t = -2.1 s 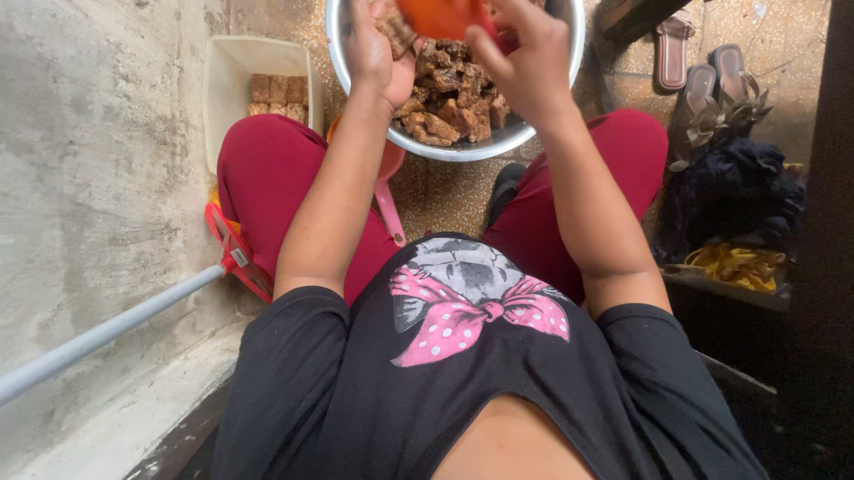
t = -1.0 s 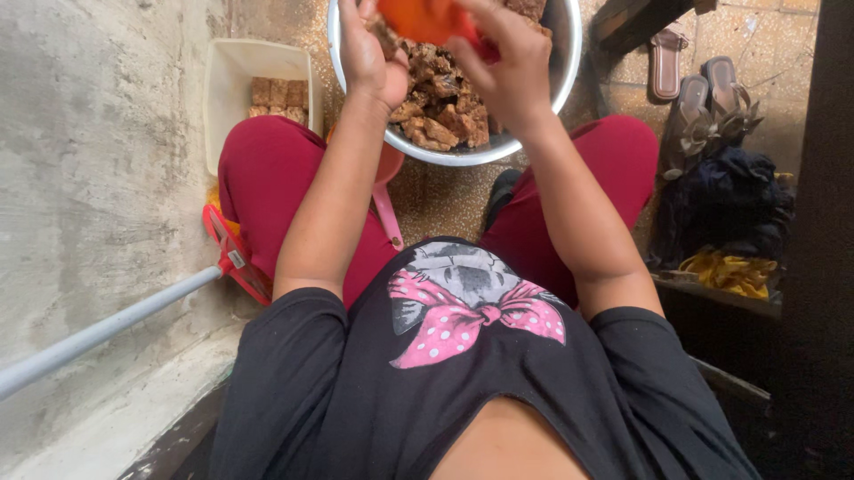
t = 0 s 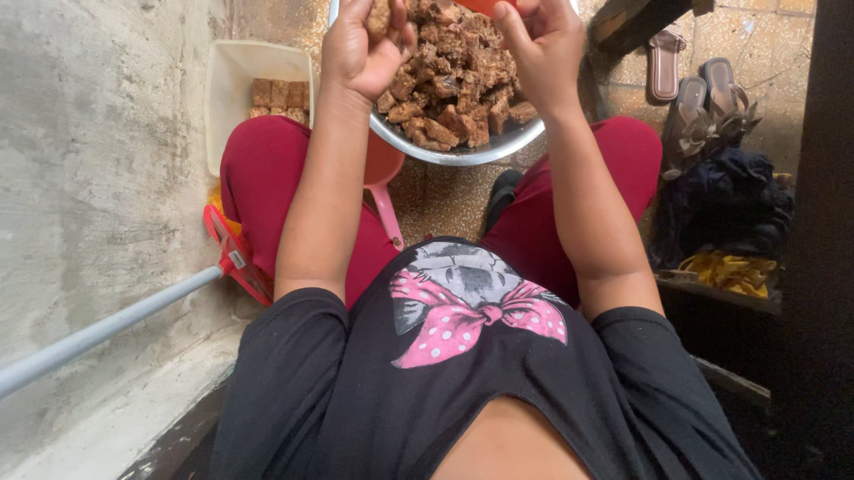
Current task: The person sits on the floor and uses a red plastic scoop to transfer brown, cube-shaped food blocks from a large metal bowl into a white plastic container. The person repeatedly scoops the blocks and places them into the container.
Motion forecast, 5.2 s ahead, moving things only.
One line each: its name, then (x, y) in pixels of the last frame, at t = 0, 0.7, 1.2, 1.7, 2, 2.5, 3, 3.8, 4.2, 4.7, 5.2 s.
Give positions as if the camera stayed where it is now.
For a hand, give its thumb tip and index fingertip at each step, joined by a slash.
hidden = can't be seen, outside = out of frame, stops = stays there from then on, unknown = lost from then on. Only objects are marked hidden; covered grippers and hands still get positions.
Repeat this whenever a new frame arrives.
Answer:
red plastic scoop: (480, 5) (444, 17) (446, 17) (462, 13) (448, 17) (473, 8) (474, 12) (461, 24) (464, 24) (507, 12) (501, 21)
brown food block: (379, 17) (391, 26) (380, 24) (386, 24) (377, 23) (372, 25) (361, 19) (393, 43) (383, 38) hidden hidden
left hand: outside outside outside outside outside outside outside/(375, 7) (381, 26)/(392, 18) (371, 17)/(380, 21) (243, 32)/(257, 36) (320, 100)/(308, 96)
right hand: (503, 6)/(509, 2) (469, 28)/(480, 5) (472, 25)/outside (480, 17)/(494, 21) (479, 21)/(494, 18) (480, 17)/(493, 12) (500, 17)/(509, 11) (495, 35)/(510, 21) (495, 32)/(514, 29) (515, 19)/(530, 6) (528, 51)/(533, 12)

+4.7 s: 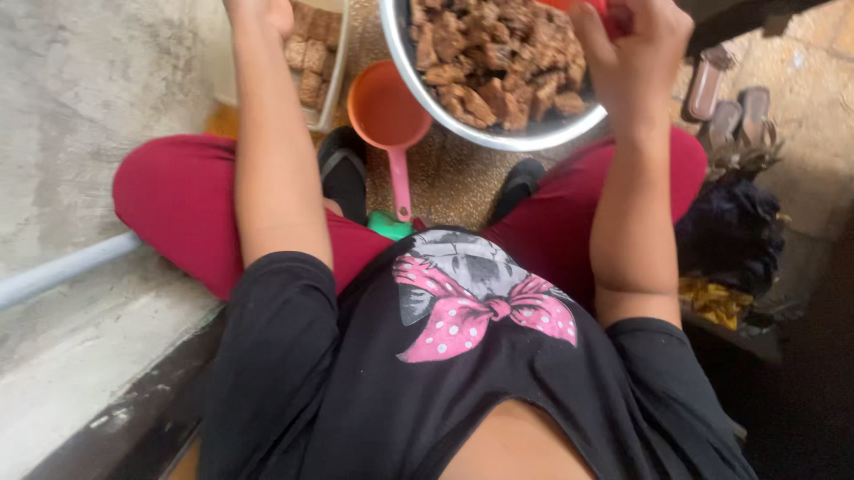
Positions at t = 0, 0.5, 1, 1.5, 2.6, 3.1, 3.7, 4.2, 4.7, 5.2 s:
red plastic scoop: (576, 4) (562, 12) (589, 3) outside outside outside outside outside outside outside
brown food block: hidden hidden hidden hidden hidden outside (508, 33) (495, 18) (482, 3) (463, 12)
left hand: outside (338, 57)/(326, 49) (308, 44)/(282, 53) outside (586, 37)/(597, 29) outside (510, 32)/outside (514, 29)/outside outside outside
right hand: (584, 13)/(603, 2) (584, 50)/(599, 9) (603, 42)/(626, 1) outside (729, 11)/outside (641, 15)/outside (588, 0)/outside (615, 17)/outside (583, 20)/outside (556, 27)/outside

